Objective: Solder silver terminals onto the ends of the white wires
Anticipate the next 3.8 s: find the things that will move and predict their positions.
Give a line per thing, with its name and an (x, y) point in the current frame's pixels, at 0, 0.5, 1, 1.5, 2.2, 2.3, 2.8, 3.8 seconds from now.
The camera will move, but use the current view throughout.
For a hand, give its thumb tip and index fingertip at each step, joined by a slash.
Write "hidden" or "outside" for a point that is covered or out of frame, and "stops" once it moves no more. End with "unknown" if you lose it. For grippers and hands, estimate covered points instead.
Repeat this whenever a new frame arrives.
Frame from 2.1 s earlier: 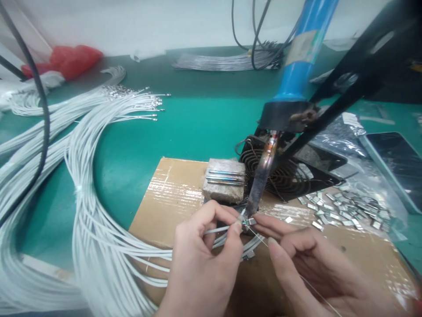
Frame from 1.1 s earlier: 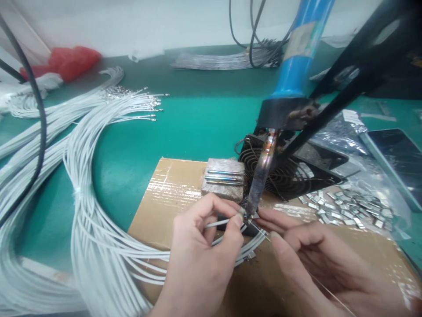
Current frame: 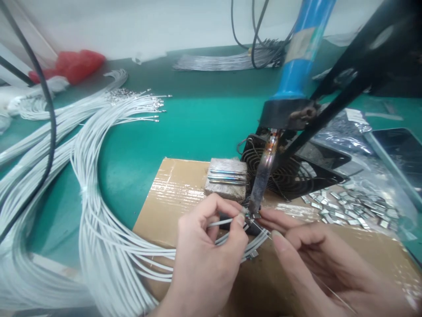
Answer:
thin solder wire: (323, 284) (323, 283) (324, 283) (319, 279) (317, 277) (318, 277) (316, 276) (312, 276)
left hand: (241, 217)/(242, 224) (242, 218)/(243, 227) (244, 217)/(244, 226) (246, 220)/(247, 229) (241, 224)/(244, 230) (241, 222)/(244, 229) (244, 220)/(247, 232) (242, 221)/(246, 232)
right hand: (270, 233)/(276, 257) (268, 234)/(274, 256) (270, 231)/(277, 253) (270, 230)/(277, 252) (268, 235)/(276, 247) (271, 235)/(277, 245) (264, 234)/(272, 251) (262, 242)/(267, 250)

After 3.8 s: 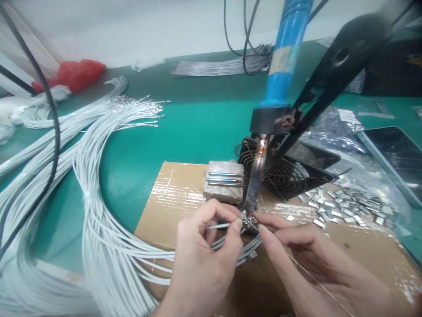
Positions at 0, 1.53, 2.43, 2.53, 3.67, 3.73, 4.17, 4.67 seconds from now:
thin solder wire: (307, 273) outside outside outside (325, 310) (325, 309) (333, 312) outside
white wire: (218, 226) (250, 292) (250, 292) (250, 292) (250, 292) (250, 292) hidden hidden
silver terminal: (252, 220) (264, 284) (264, 284) (264, 284) (264, 284) (264, 284) hidden hidden
silver terminal: hidden hidden (324, 247) (330, 255) (249, 246) (248, 245) (258, 250) (261, 270)
small tape-wrapped tool: hidden hidden hidden (237, 306) hidden hidden (254, 308) (251, 304)
left hand: (239, 222)/(243, 232) (211, 268)/(224, 272) unknown
right hand: (259, 241)/(265, 250) outside/(378, 275) (337, 255)/(331, 256) (338, 260)/(337, 265) (256, 257)/(248, 258) (256, 256)/(247, 258) (268, 255)/(260, 260) (260, 274)/(248, 268)

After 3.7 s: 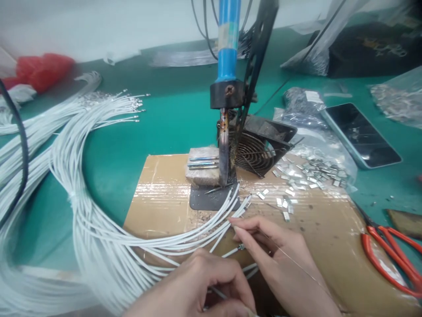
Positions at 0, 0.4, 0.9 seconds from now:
silver terminal: (230, 220) (237, 222) (236, 235)
left hand: (247, 313)/outside (243, 240)/(229, 256) (239, 232)/(226, 251)
right hand: (236, 228)/(230, 232) (244, 224)/(240, 230) (235, 238)/(226, 236)

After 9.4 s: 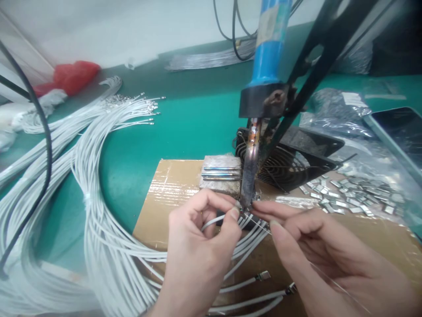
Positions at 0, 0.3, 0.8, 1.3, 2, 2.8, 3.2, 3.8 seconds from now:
right hand: (268, 222)/(277, 248) (271, 222)/(277, 250) (267, 222)/(271, 245) (265, 224)/(270, 242) (264, 224)/(269, 244) (263, 223)/(268, 242) (262, 219)/(266, 237) (261, 229)/(266, 240)

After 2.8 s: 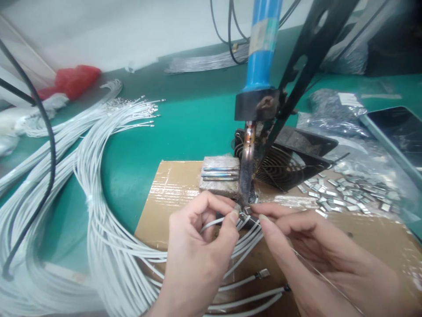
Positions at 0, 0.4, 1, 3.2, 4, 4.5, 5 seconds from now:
thin solder wire: (315, 271) (315, 271) (314, 271) (391, 304) outside outside outside
white wire: (212, 223) (212, 222) (213, 224) (232, 292) hidden hidden hidden
silver terminal: (247, 210) (247, 211) (248, 212) (286, 275) (286, 275) hidden hidden
small tape-wrapped tool: hidden hidden hidden hidden outside (253, 312) outside
silver terminal: hidden hidden hidden hidden (314, 248) (279, 268) (265, 267)
left hand: (241, 213)/(241, 222) (243, 215)/(239, 220) (241, 214)/(242, 223) (196, 270)/(209, 269) (275, 297)/(259, 316) (260, 258)/(259, 284) (287, 285)/(259, 288)
right hand: (261, 221)/(266, 239) (259, 217)/(264, 235) (259, 227)/(263, 237) (410, 281)/(329, 270) (312, 246)/(318, 251) (270, 273)/(273, 284) (267, 269)/(257, 270)

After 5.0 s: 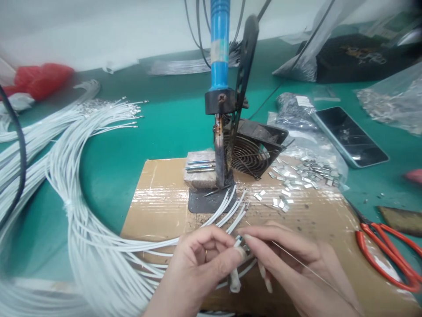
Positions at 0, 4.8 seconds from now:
left hand: (252, 241)/(236, 255) (242, 239)/(230, 250)

